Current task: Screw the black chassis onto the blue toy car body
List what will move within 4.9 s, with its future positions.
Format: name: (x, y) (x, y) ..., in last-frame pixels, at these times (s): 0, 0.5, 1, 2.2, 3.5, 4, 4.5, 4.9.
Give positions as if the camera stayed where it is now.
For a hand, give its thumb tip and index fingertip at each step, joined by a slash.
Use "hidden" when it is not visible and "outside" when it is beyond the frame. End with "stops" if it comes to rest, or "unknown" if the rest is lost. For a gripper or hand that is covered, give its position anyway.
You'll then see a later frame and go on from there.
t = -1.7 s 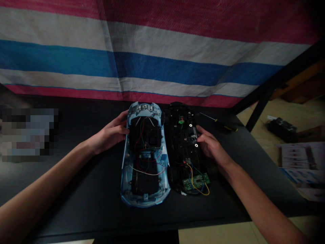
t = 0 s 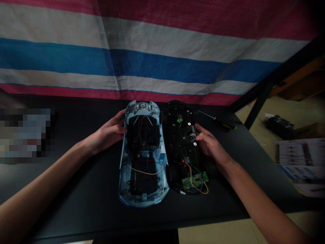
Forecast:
black toy car chassis: (186, 147) (186, 147) (186, 147) (186, 147) (183, 147) (191, 145) (200, 142) (196, 142)

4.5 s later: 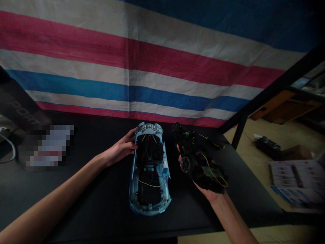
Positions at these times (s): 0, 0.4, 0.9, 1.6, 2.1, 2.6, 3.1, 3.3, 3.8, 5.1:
black toy car chassis: (197, 159) (194, 158) (165, 159) (153, 168) stops
right hand: (207, 152)/(189, 146) (211, 146)/(186, 143) (159, 150)/(170, 124) (165, 146)/(163, 139) (169, 148)/(169, 144) (174, 154)/(174, 154) (174, 154)/(173, 155) (172, 151)/(173, 154) (168, 157)/(170, 159) (173, 147)/(172, 149)

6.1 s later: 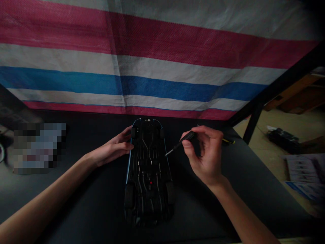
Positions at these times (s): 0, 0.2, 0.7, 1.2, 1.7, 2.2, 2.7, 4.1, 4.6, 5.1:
black-handled screwdriver: (182, 142) (182, 142) (177, 142) (176, 142) (175, 143) (176, 144) (176, 148) (175, 144) stops
right hand: (183, 144)/(194, 132) (182, 146)/(193, 135) (173, 141)/(166, 138) (168, 144)/(165, 142) (171, 144)/(171, 143) (174, 147)/(169, 146) (170, 150)/(158, 140) (172, 147)/(161, 139) (171, 148)/(162, 143) (165, 149)/(160, 143)

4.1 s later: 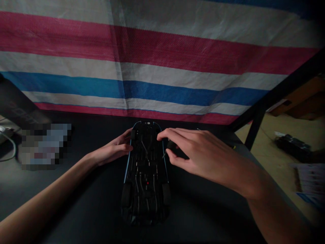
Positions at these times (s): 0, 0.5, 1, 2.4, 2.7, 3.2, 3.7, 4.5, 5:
black-handled screwdriver: (172, 146) (171, 147) (170, 146) (173, 146) (172, 147) (172, 147) (167, 132) (200, 147) (196, 146)
right hand: (168, 149)/(158, 142) (167, 150)/(159, 145) (162, 151)/(157, 145) (171, 147)/(162, 139) (169, 147)/(160, 141) (168, 149)/(162, 145) (162, 136)/(162, 139) (191, 150)/(191, 149) (188, 148)/(188, 149)

